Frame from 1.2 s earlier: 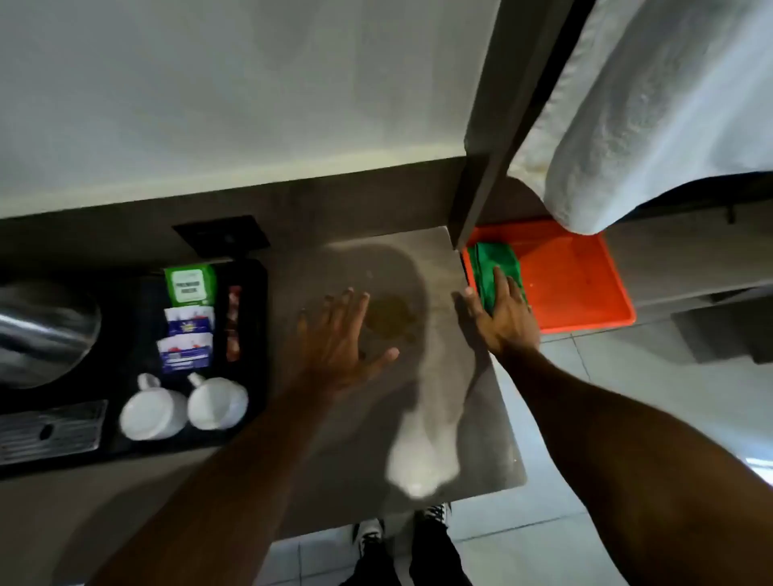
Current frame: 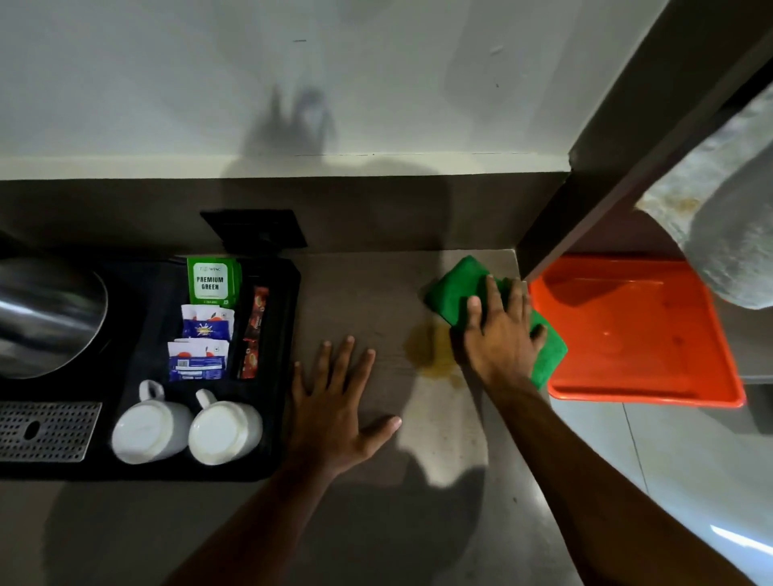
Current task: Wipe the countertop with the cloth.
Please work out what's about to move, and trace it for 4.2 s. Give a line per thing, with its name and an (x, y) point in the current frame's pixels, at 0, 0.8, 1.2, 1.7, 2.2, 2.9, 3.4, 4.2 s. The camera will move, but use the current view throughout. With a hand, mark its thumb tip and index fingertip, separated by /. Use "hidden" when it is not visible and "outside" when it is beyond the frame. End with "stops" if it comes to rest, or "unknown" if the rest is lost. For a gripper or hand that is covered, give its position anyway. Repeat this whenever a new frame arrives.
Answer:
green cloth: (496, 320) (432, 300) (441, 349) (500, 349) (452, 357) (497, 548) (423, 296) (407, 570)
left hand: (398, 418)/(370, 349) (398, 421)/(368, 350) (398, 422)/(364, 357) (400, 428)/(365, 352) (379, 446)/(357, 375) (375, 446)/(356, 377) (372, 433)/(341, 364) (363, 509)/(337, 445)
right hand: (471, 302)/(486, 281) (400, 308)/(397, 278) (412, 367)/(405, 332) (476, 357)/(476, 321) (417, 363)/(415, 328) (459, 544)/(470, 491) (390, 300)/(395, 271) outside/(362, 559)

